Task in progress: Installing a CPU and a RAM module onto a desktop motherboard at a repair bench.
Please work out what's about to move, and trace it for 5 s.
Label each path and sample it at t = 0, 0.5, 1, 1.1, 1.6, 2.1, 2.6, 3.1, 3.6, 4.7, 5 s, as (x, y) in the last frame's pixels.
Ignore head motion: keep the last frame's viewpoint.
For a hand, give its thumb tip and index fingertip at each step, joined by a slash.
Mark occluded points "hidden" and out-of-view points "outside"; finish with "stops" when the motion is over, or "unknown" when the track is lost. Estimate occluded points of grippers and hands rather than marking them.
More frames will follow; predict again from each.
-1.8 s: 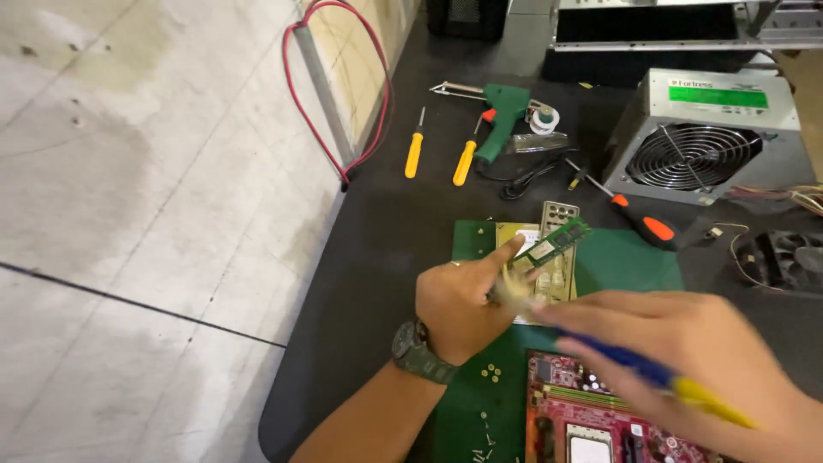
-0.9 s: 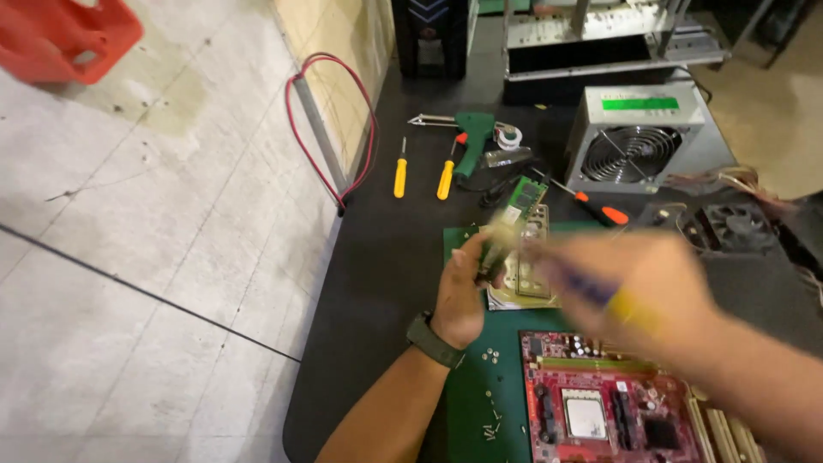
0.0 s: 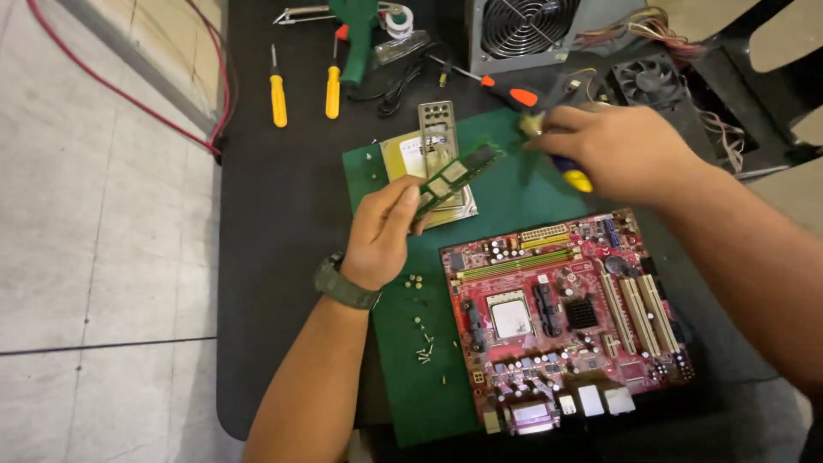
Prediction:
green RAM module: (454, 179) (489, 214) (528, 252) (534, 251) (528, 256) (543, 226) (522, 262) stops
left hand: (413, 193)/(433, 194) (456, 221)/(465, 217) (491, 256)/(504, 248) (484, 256)/(498, 247) (470, 268)/(476, 263) (477, 245)/(468, 254) (461, 276)/(460, 274) (460, 278)/(459, 278) stops
right hand: (573, 160)/(534, 141) (574, 180)/(536, 137) (584, 246)/(572, 240) (592, 244)/(583, 240) (591, 245)/(587, 241) (614, 210)/(612, 207) (589, 256)/(583, 249) stops

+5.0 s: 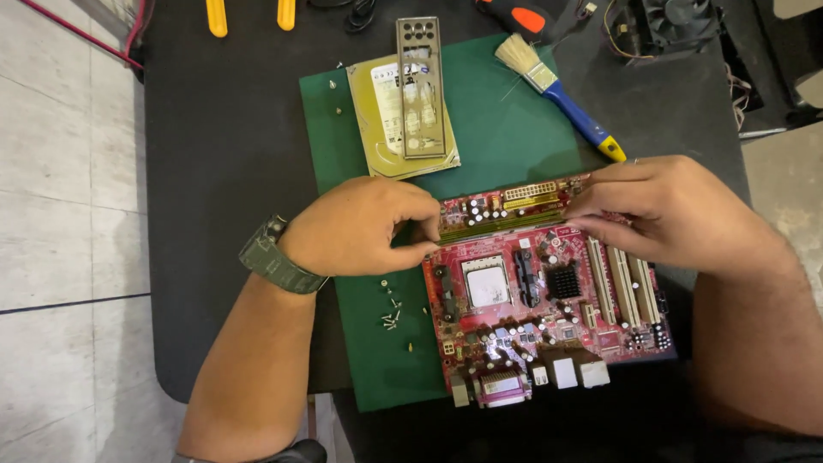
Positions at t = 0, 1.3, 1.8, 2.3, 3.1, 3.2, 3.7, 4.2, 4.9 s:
green RAM module: (503, 231) (479, 245) (472, 251) (484, 251) (526, 248) (526, 245) (529, 247) (496, 256) (496, 256)
left hand: (432, 248)/(424, 249) (444, 246)/(423, 248) (443, 245)/(422, 249) (443, 249)/(424, 251) (450, 244)/(432, 246) (450, 243)/(431, 247) (449, 245)/(434, 244) (447, 254)/(436, 250) (432, 264)/(429, 235)
right hand: (578, 231)/(574, 222) (568, 234)/(563, 223) (568, 231)/(570, 228) (575, 227)/(575, 217) (574, 221)/(578, 216) (570, 221)/(576, 212) (577, 220)/(596, 213) (602, 214)/(633, 228) (496, 255)/(500, 246)

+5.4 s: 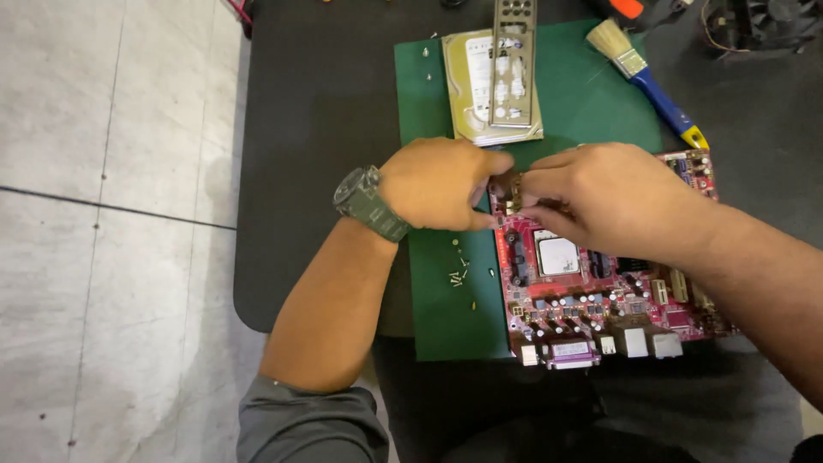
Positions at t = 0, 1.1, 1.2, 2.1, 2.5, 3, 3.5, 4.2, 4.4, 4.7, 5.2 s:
green RAM module: hidden (552, 208) (551, 206) (566, 209) (565, 209) (561, 209) (559, 208) (560, 208) (576, 190) stops
left hand: (495, 222)/(490, 190) (501, 219)/(496, 198) (502, 217)/(496, 199) (501, 214)/(514, 206) (502, 215)/(516, 209) (500, 216)/(516, 209) (500, 214)/(515, 210) (484, 217)/(495, 172) (481, 215)/(495, 169) (485, 213)/(493, 173) (545, 193)/(510, 181)
right hand: (534, 215)/(538, 213) (521, 218)/(540, 218) (521, 218)/(537, 217) (548, 214)/(536, 212) (546, 217)/(545, 210) (544, 215)/(538, 209) (547, 215)/(547, 216) (536, 219)/(529, 198) (553, 212)/(549, 172) (690, 196)/(705, 176) (728, 233)/(728, 235)

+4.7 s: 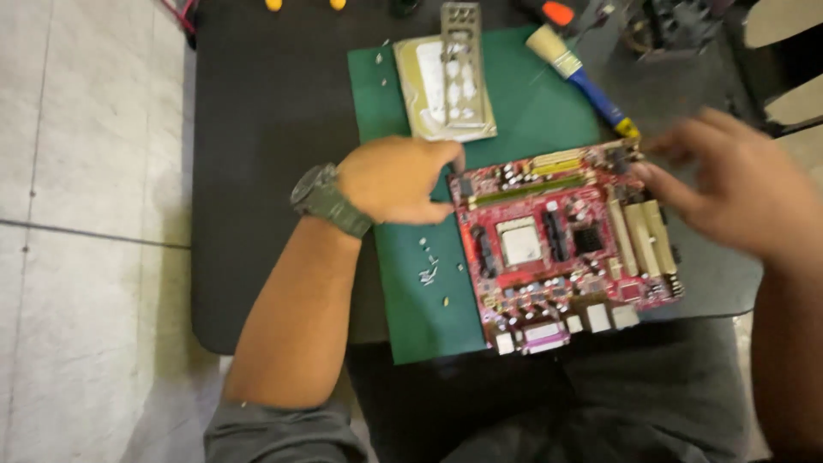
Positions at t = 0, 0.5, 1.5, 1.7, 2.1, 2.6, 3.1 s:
red motherboard: (566, 243) (587, 249) (625, 249) (621, 254) (629, 258) (639, 262) (655, 261)
left hand: (450, 211)/(454, 172) (506, 184)/(471, 178) (531, 192)/(496, 166) (508, 188)/(481, 166) (504, 189)/(470, 166) (515, 195)/(484, 175) (468, 177)/(475, 160)
right hand: (630, 180)/(640, 162) (664, 211)/(664, 214) (723, 199)/(701, 203) (731, 203)/(694, 195) (749, 204)/(700, 185) (751, 202)/(695, 178) (785, 186)/(697, 188)

